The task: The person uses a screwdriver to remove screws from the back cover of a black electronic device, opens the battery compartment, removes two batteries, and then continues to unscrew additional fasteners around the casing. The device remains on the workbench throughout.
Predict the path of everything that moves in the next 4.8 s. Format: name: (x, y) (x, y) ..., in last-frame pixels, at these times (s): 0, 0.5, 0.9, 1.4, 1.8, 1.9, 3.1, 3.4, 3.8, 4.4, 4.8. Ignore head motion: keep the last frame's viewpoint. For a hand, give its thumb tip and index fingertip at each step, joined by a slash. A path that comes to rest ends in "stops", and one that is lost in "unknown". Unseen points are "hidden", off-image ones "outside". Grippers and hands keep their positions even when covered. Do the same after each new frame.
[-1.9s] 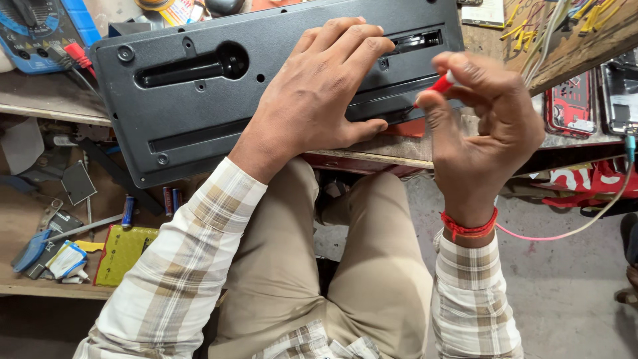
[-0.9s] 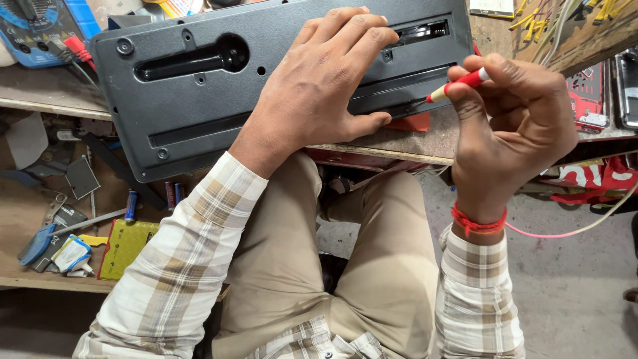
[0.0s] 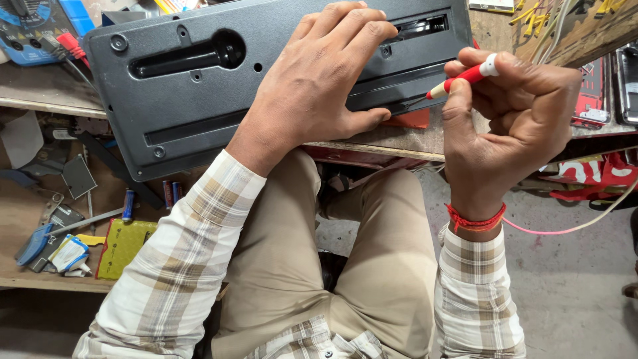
red and white precision screwdriver: (456, 83) (450, 82) (446, 83) (454, 87) (456, 88) (456, 88) (458, 79) (456, 83) (451, 86) (566, 73) (541, 70)
left hand: (382, 112)/(390, 29) (382, 113)/(390, 30) (384, 111)/(390, 29) (382, 110)/(389, 31) (382, 110)/(390, 29) (382, 110)/(390, 30) (391, 117)/(404, 49) (412, 116)/(419, 91) (404, 114)/(417, 96) (412, 106)/(407, 99) (411, 111)/(405, 98)
right hand: (458, 71)/(501, 74) (446, 83)/(494, 81) (438, 81)/(485, 78) (461, 79)/(502, 85) (468, 76)/(510, 78) (468, 76)/(509, 80) (447, 74)/(507, 69) (441, 87)/(500, 74) (439, 88)/(495, 78) (544, 80)/(618, 75) (523, 73)/(595, 65)

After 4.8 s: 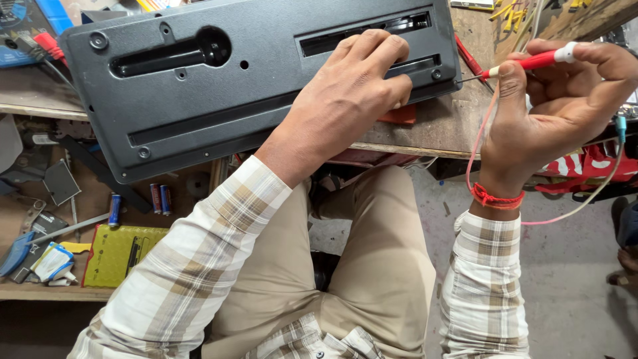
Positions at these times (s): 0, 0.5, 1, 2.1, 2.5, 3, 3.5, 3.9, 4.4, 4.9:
red and white precision screwdriver: (521, 65) (527, 64) (456, 89) (442, 89) (439, 91) (444, 91) (436, 96) (531, 66) (531, 66) (529, 71)
left hand: (398, 108)/(391, 95) (393, 105)/(395, 97) (392, 114)/(395, 86) (387, 116)/(399, 92) (387, 116)/(401, 93) (390, 114)/(404, 91) (389, 115)/(402, 97) (402, 109)/(394, 100) (399, 93)/(399, 79) (402, 90)/(404, 75)
right hand: (504, 68)/(571, 58) (523, 52)/(579, 58) (452, 80)/(510, 88) (441, 85)/(491, 81) (432, 91)/(490, 86) (423, 86)/(485, 85) (439, 88)/(490, 92) (531, 66)/(589, 56) (530, 65)/(583, 61) (532, 66)/(586, 68)

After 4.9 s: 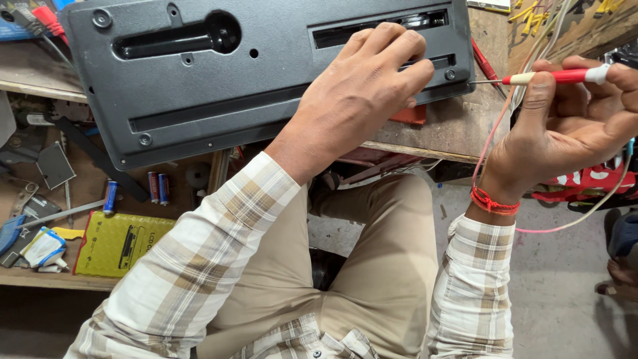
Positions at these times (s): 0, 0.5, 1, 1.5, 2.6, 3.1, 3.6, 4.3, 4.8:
red and white precision screwdriver: (543, 77) (540, 78) (540, 79) (538, 77) (537, 60) (517, 65) (514, 65) (522, 66) (519, 65)
left hand: (412, 89)/(416, 73) (412, 108)/(403, 86) (405, 111)/(410, 99) (403, 98)/(406, 84) (408, 90)/(408, 81) (416, 86)/(416, 74) (414, 86)/(413, 76) (411, 84)/(408, 80) (407, 83)/(405, 79)
right hand: (546, 72)/(602, 77) (544, 69)/(599, 80) (542, 70)/(599, 81) (539, 66)/(595, 75) (530, 63)/(576, 48) (523, 61)/(504, 61) (519, 74)/(504, 62) (521, 52)/(516, 56) (517, 59)/(553, 39)

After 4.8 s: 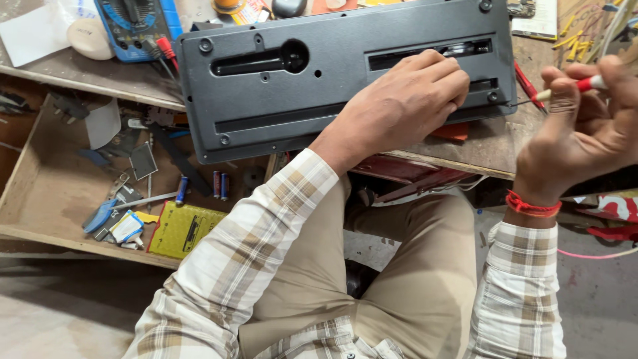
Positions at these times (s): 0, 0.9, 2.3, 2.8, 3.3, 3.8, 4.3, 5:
right hand: (564, 83)/(602, 65) (592, 80)/(627, 70) (567, 70)/(623, 70) (569, 66)/(625, 73) (580, 72)/(624, 78) (579, 69)/(620, 76) (583, 76)/(623, 79) (580, 67)/(619, 76)

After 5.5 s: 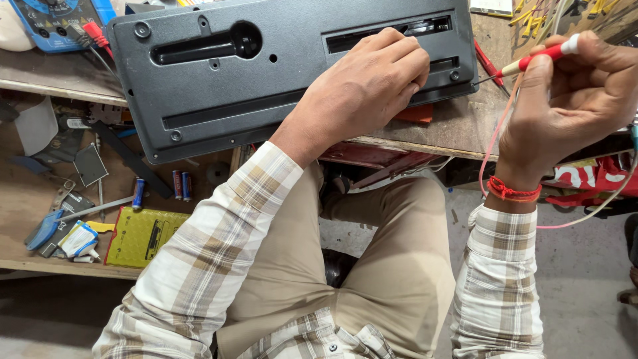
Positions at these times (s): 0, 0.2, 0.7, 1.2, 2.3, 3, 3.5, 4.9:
red and white precision screwdriver: (526, 63) (527, 62) (525, 61) (524, 64) (524, 61) (524, 62) (524, 62) (513, 63)
right hand: (535, 57)/(573, 52) (528, 48)/(575, 47) (524, 44)/(571, 45) (529, 45)/(569, 48) (540, 45)/(567, 46) (531, 42)/(569, 41) (539, 42)/(570, 42) (509, 40)/(547, 47)

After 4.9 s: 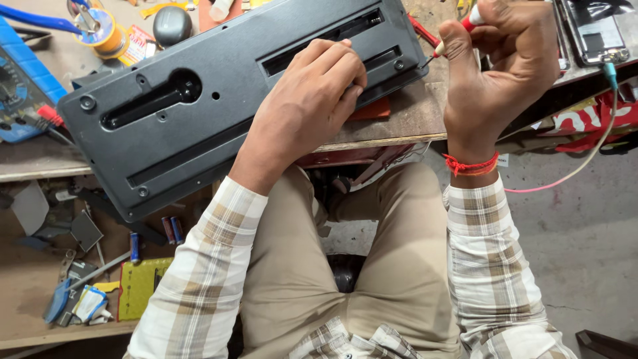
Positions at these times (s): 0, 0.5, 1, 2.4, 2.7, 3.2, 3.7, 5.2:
right hand: (443, 16)/(481, 15) (449, 16)/(476, 19) (446, 27)/(473, 29) (447, 32)/(475, 24) (453, 32)/(465, 39) (448, 28)/(478, 30) (449, 29)/(475, 26) (451, 22)/(471, 17)

